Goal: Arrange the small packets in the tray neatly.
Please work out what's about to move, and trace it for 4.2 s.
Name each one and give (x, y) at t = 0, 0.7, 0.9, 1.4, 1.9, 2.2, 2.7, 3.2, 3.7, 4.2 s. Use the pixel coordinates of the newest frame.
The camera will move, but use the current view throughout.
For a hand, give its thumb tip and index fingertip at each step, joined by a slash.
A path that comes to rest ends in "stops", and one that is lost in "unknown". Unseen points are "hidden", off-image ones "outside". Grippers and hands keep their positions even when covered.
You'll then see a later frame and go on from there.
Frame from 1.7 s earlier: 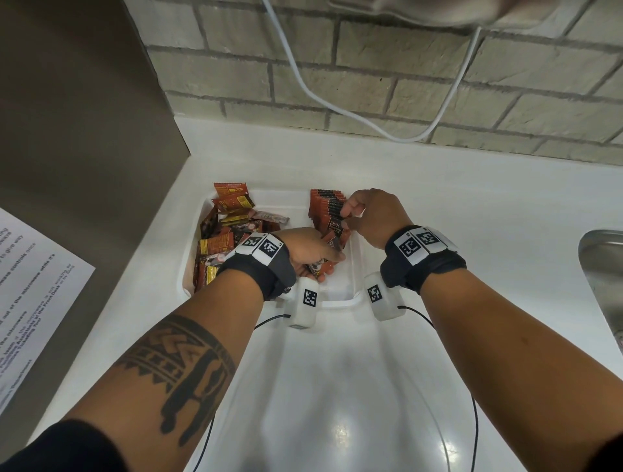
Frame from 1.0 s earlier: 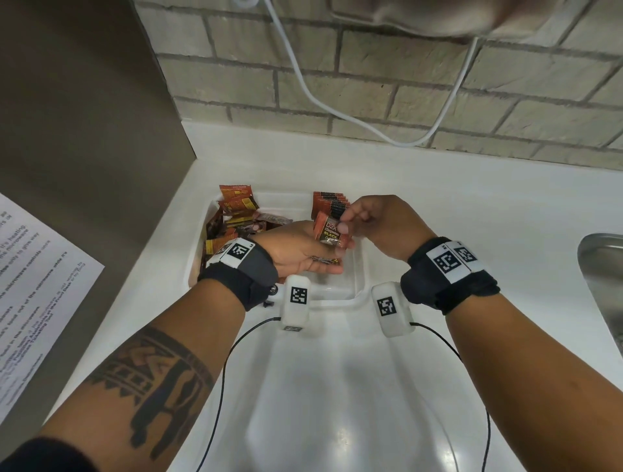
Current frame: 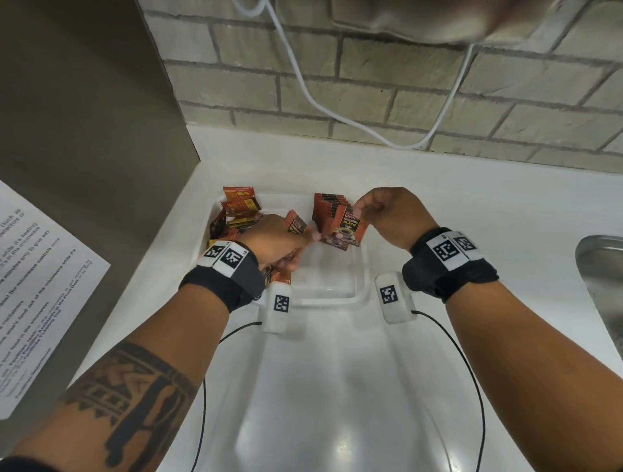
small stack of orange coffee packets: (295, 227) (320, 267) (320, 268) (320, 269) (321, 268) (326, 247) (324, 226) (304, 246) (319, 272) (319, 272)
orange and black coffee packet: (346, 226) (336, 239) (337, 239) (337, 240) (339, 235) hidden hidden hidden hidden hidden
orange and black coffee packet: hidden hidden hidden hidden hidden (331, 229) (338, 225) (340, 230) (339, 242) (339, 242)
left hand: (322, 234)/(307, 246) (346, 256)/(330, 263) (349, 256)/(334, 262) (348, 258)/(334, 263) (344, 264)/(337, 266) (345, 248)/(350, 244) (349, 250)/(350, 237) (330, 255)/(320, 258) (347, 264)/(337, 268) (348, 261)/(340, 265)
right hand: (361, 212)/(355, 215) (349, 225)/(341, 226) (346, 225)/(342, 222) (345, 229)/(342, 223) (351, 222)/(348, 218) (339, 226)/(343, 222) (344, 210)/(343, 212) (352, 212)/(348, 215) (349, 227)/(341, 232) (345, 226)/(342, 225)

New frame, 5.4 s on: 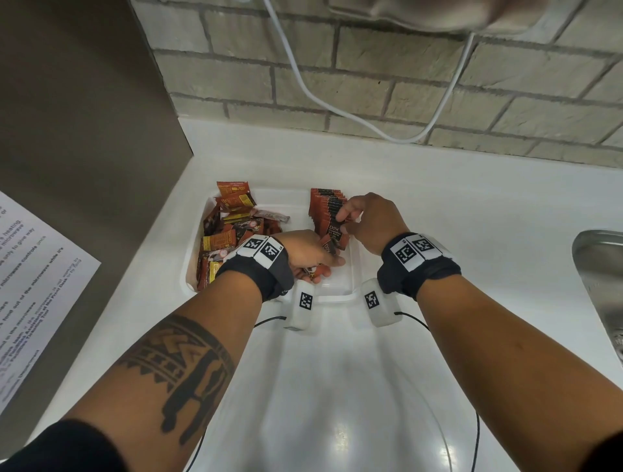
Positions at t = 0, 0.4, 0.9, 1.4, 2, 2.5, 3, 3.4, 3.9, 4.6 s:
small stack of orange coffee packets: (315, 271) (322, 243) (333, 227) (336, 224) (340, 238) (340, 239) (339, 236) (338, 235) hidden hidden
left hand: (344, 261)/(334, 261) (331, 260)/(343, 254) (347, 258)/(348, 244) (332, 261)/(319, 263) (342, 261)/(337, 260) (345, 258)/(334, 261) (344, 259)/(335, 259) (342, 254)/(334, 256) (256, 224)/(259, 227) (224, 234)/(230, 224)
right hand: (346, 226)/(340, 220) (341, 225)/(340, 226) (342, 216)/(343, 218) (350, 211)/(350, 213) (344, 231)/(339, 235) (342, 230)/(343, 224) (345, 234)/(345, 226) (351, 232)/(353, 221) (296, 261)/(300, 263) (248, 246)/(265, 257)

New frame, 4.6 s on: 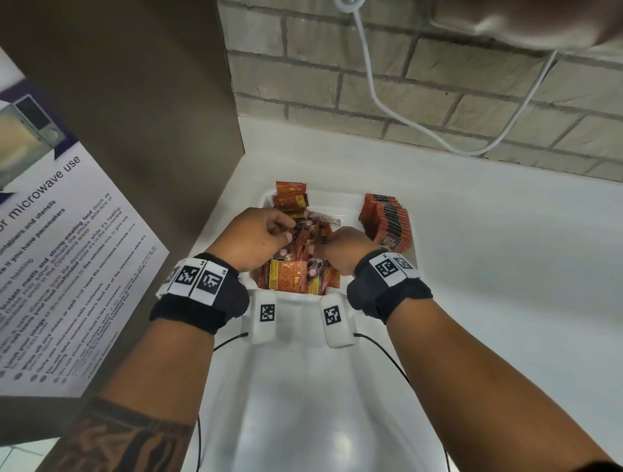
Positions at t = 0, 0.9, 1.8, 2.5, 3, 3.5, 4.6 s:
bunch of orange coffee packets: (307, 238) (319, 239) (335, 233) (355, 228) (345, 216) (346, 214) (338, 202)
left hand: (289, 233)/(294, 224) (305, 253)/(303, 226) (312, 261)/(309, 247) (368, 214)/(378, 211) (386, 230)/(376, 210) (369, 215)/(364, 198) (341, 201)/(337, 191)
right hand: (309, 246)/(327, 259) (323, 247)/(332, 253) (349, 240)/(351, 237) (386, 231)/(392, 226) (388, 238)/(395, 231) (367, 244)/(382, 224) (386, 228)/(377, 214)

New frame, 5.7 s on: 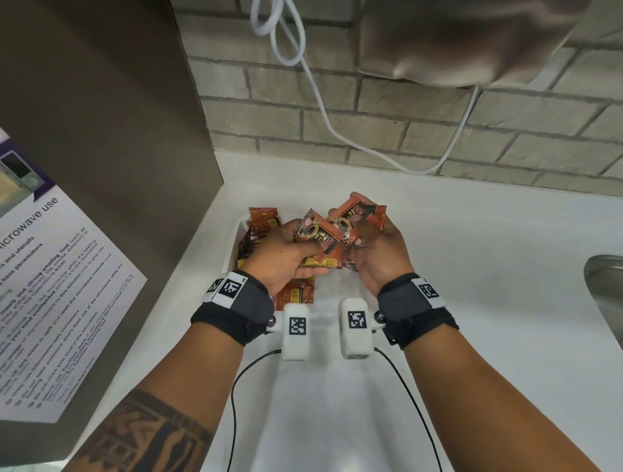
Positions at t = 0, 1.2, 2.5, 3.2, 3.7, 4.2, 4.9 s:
bunch of orange coffee packets: (336, 230) (330, 241) (335, 231) (346, 238) (343, 238) (351, 247) (342, 261)
left hand: (329, 245)/(329, 228) (333, 243)/(325, 222) (326, 232)/(319, 225) (308, 226)/(308, 225) (335, 236)/(331, 252) (352, 283)/(328, 238) (343, 277)/(364, 231)
right hand: (349, 227)/(345, 201) (318, 267)/(316, 247) (319, 255)/(330, 213) (351, 244)/(346, 219) (337, 232)/(330, 235) (336, 251)/(328, 237) (330, 246)/(322, 241)

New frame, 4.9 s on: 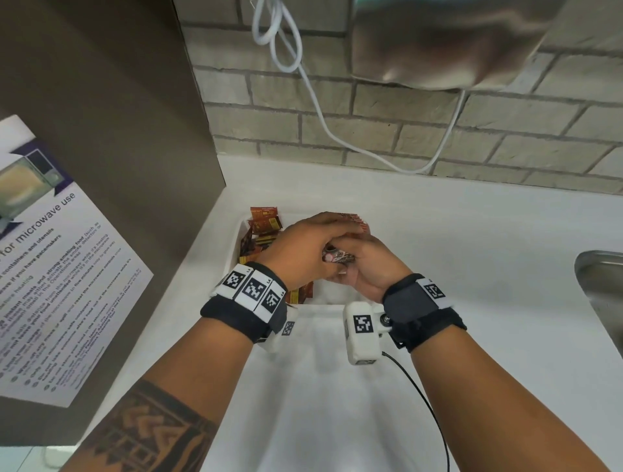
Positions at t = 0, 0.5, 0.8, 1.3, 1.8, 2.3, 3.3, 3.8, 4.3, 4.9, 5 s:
bunch of orange coffee packets: (339, 253) (339, 231) (334, 233) (332, 235) (332, 234) (334, 233) (343, 288) stops
orange and black coffee packet: hidden hidden hidden hidden (346, 236) (349, 234) (359, 258) stops
left hand: (340, 268)/(360, 225) (351, 219)/(305, 176) (351, 229)/(366, 222) (344, 230)/(357, 225) (360, 263)/(359, 243) (364, 258)/(359, 241) (366, 277)/(352, 285) stops
right hand: (327, 239)/(320, 234) (341, 225)/(329, 226) (339, 226)/(334, 220) (350, 225)/(354, 211) (354, 232)/(356, 224) (360, 220)/(358, 219) (366, 247)/(363, 243) (362, 251)/(367, 243) (368, 254)/(370, 243) stops

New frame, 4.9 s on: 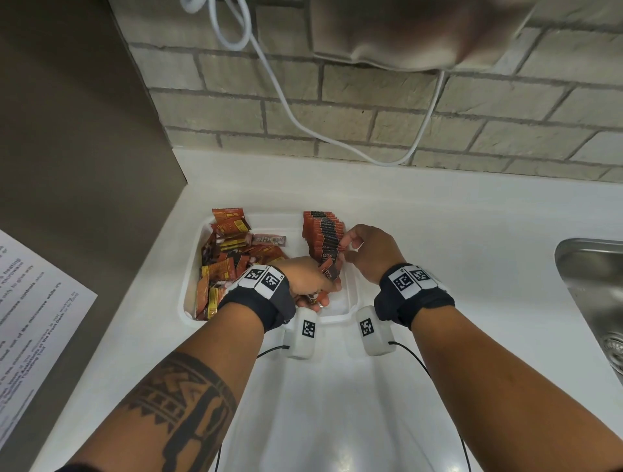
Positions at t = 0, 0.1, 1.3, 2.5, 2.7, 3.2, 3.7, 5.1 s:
bunch of orange coffee packets: (317, 296) (317, 296) (322, 264) (333, 263) (333, 275) (336, 275) (336, 280) (330, 277)
left hand: (340, 285)/(330, 289) (341, 285)/(332, 288) (340, 273)/(340, 273) (316, 278)/(297, 273) (331, 299)/(317, 298) (342, 293)/(323, 294) (341, 295)/(325, 295) (334, 293)/(317, 296)
right hand: (345, 252)/(343, 246) (345, 252)/(343, 246) (332, 259)/(338, 249) (343, 250)/(343, 250) (340, 255)/(335, 257) (342, 256)/(346, 249) (342, 261)/(346, 253) (344, 261)/(346, 251)

